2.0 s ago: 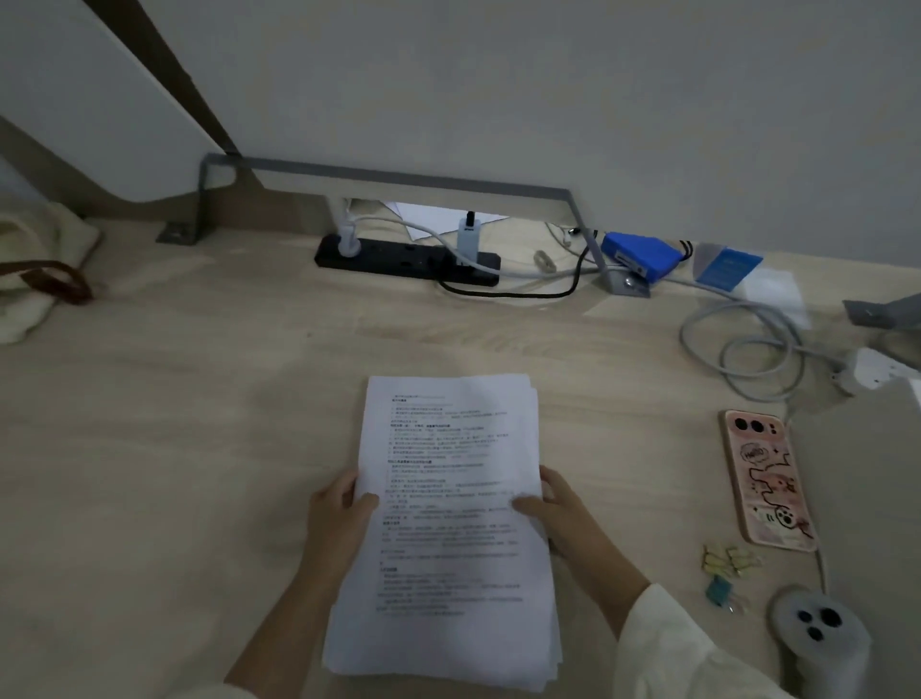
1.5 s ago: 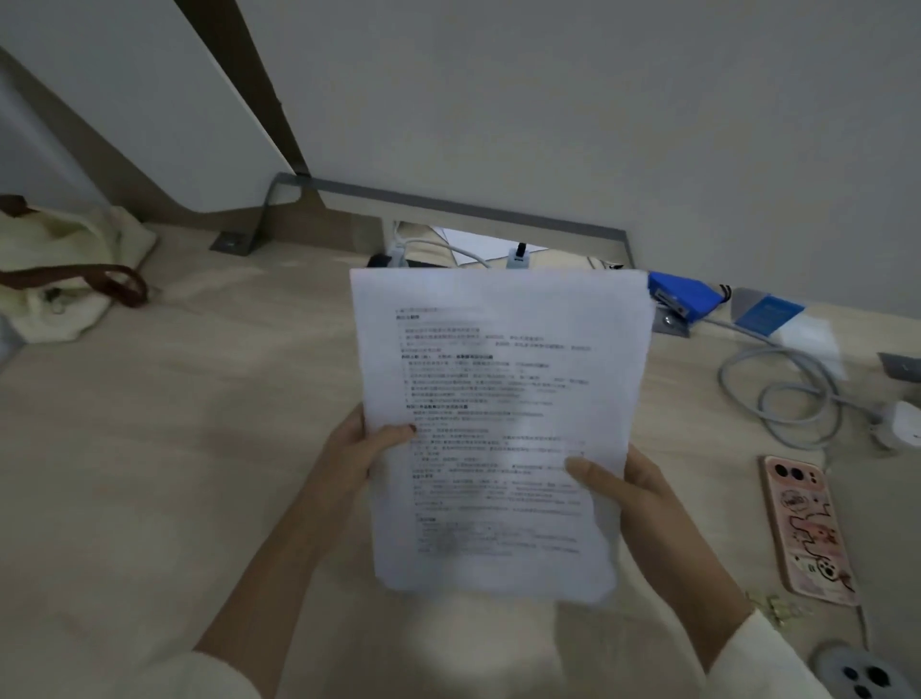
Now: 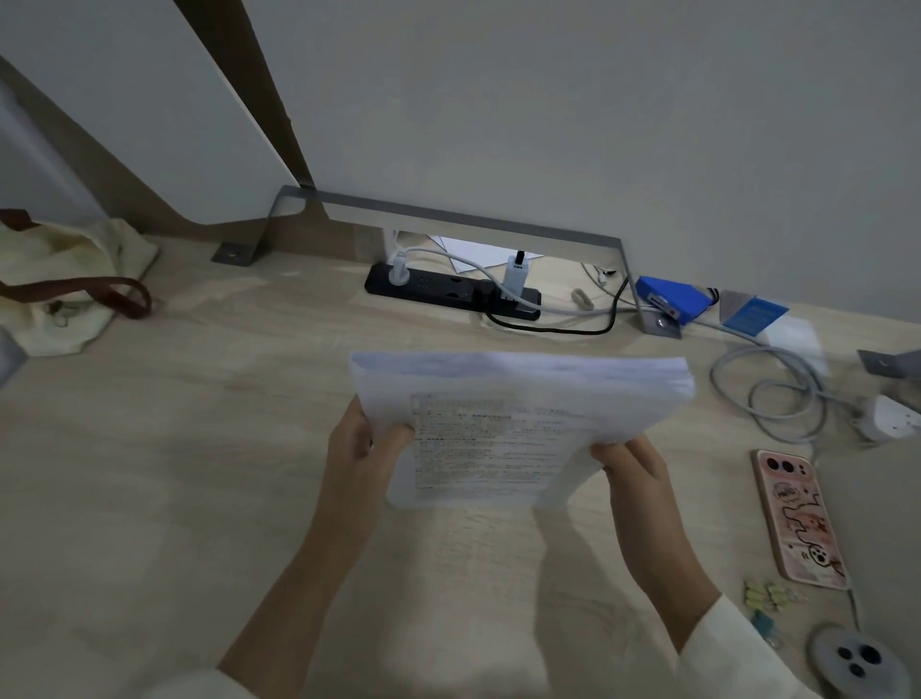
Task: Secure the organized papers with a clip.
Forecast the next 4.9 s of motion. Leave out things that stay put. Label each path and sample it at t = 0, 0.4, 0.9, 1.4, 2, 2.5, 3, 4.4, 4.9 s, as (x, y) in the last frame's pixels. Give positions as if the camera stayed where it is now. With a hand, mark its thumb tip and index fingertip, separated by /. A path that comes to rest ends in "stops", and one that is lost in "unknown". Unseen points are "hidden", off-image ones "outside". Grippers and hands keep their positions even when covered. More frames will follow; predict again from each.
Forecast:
stack of printed papers: (504, 435) (530, 443) (521, 427) (518, 428) (513, 469) (513, 464) (503, 410) (533, 457) (511, 530)
left hand: (418, 431)/(425, 396) (549, 388)/(525, 327) (525, 356)/(525, 371) (401, 435)/(401, 420) (399, 474)/(378, 476) (384, 452)/(394, 442) (421, 379)/(419, 344) (458, 436)/(462, 425) (444, 510)/(441, 479)
right hand: (592, 444)/(575, 422) (582, 451)/(564, 434) (591, 461)/(590, 452) (645, 443)/(627, 421) (615, 471)/(603, 454) (614, 483)/(599, 466) (619, 523)/(588, 494) (620, 479)/(603, 471) (590, 536)/(588, 512)

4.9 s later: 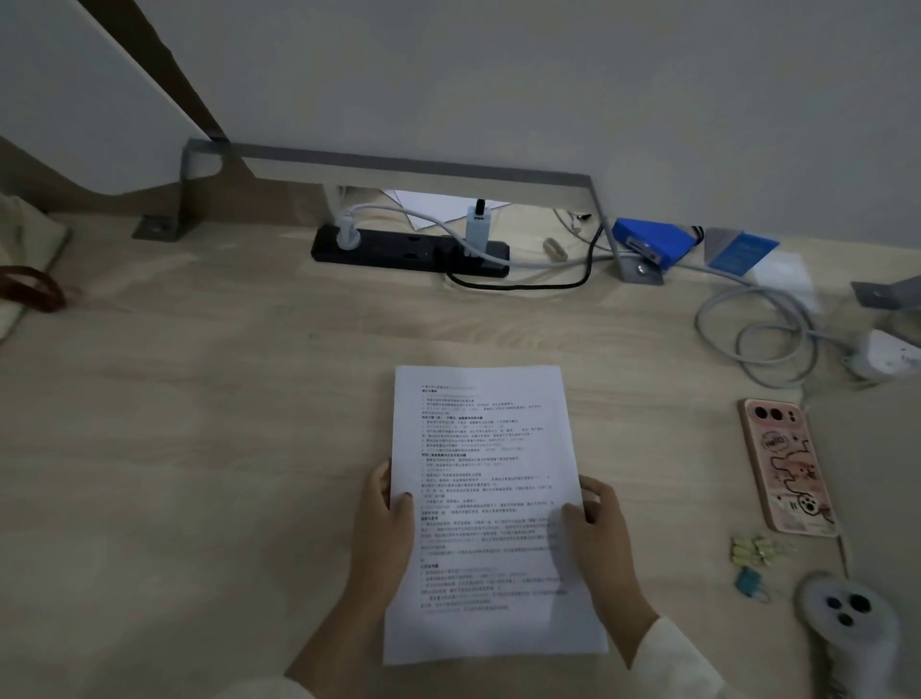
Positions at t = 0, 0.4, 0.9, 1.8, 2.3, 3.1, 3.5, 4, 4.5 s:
yellow binder clip: (741, 552) (741, 552) hidden hidden (611, 430) (500, 413) (447, 375) (445, 388) (446, 390)
teal binder clip: (748, 581) (748, 581) hidden hidden (620, 459) stops
left hand: (409, 495)/(406, 462) (407, 507)/(406, 475) (467, 504)/(452, 448) (544, 550)/(506, 489) (546, 532)/(515, 454) (496, 414)/(503, 422) (435, 378)/(439, 374) (421, 383)/(416, 355) (423, 383)/(418, 363)
right hand: (569, 508)/(567, 483) (569, 517)/(565, 482) (674, 564)/(689, 530) (631, 475)/(639, 446) (617, 415)/(601, 410) (511, 403)/(505, 397) (461, 368)/(451, 373) (453, 381)/(449, 382) (454, 383)/(449, 381)

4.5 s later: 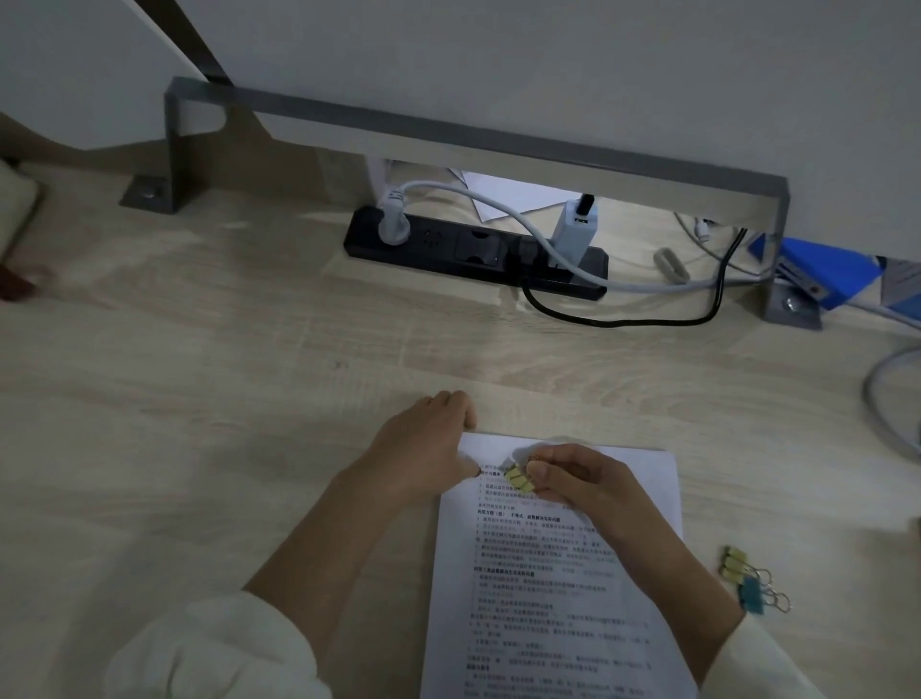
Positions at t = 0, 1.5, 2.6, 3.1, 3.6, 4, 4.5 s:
yellow binder clip: (518, 478) (479, 429) (469, 444) stops
yellow binder clip: (734, 565) (734, 565) (734, 565) (745, 567) (631, 553) (583, 483) (578, 432)
left hand: (482, 450)/(475, 417) (457, 454)/(466, 446) (579, 571)/(571, 504) (585, 580)/(566, 505) (609, 542)/(630, 561) (571, 480)/(590, 497) (550, 445)/(526, 409)
right hand: (528, 466)/(520, 457) (469, 410)/(470, 410) (798, 565)/(790, 558) (741, 551)/(744, 571) (635, 538)/(629, 524) (596, 463)/(569, 464) (568, 419)/(578, 423)

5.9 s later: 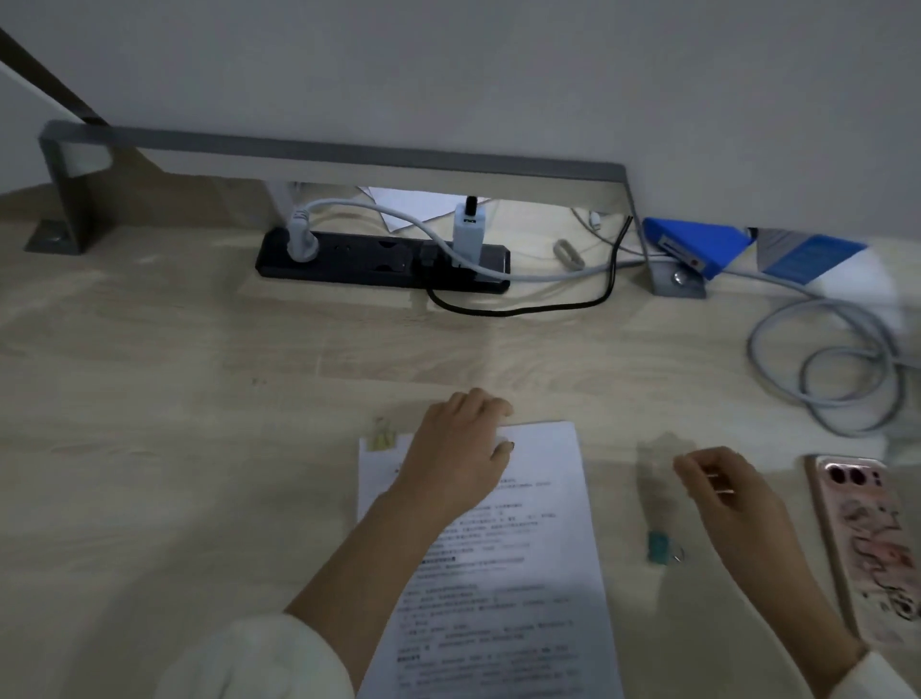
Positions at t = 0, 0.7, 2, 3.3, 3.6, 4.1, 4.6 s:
stack of printed papers: (486, 584) (486, 584) (491, 640) (490, 639) (484, 624) (478, 576) (161, 510)
yellow binder clip: (381, 438) (381, 438) (381, 438) (381, 438) (381, 438) (366, 427) (29, 355)
yellow binder clip: hidden hidden hidden hidden hidden (460, 421) (73, 359)
teal binder clip: (659, 548) (642, 526) (587, 493) (595, 499) (579, 476) (557, 407) (192, 345)
left hand: (513, 428)/(514, 400) (561, 472)/(570, 476) (570, 487)/(563, 477) (559, 483)/(556, 483) (546, 470)/(544, 470) (491, 447)/(465, 391) (53, 679)/(57, 562)
right hand: (676, 461)/(674, 471) (658, 508)/(664, 534) (573, 472)/(605, 488) (569, 478)/(593, 492) (603, 463)/(575, 480) (577, 586)/(562, 558) (232, 509)/(218, 486)

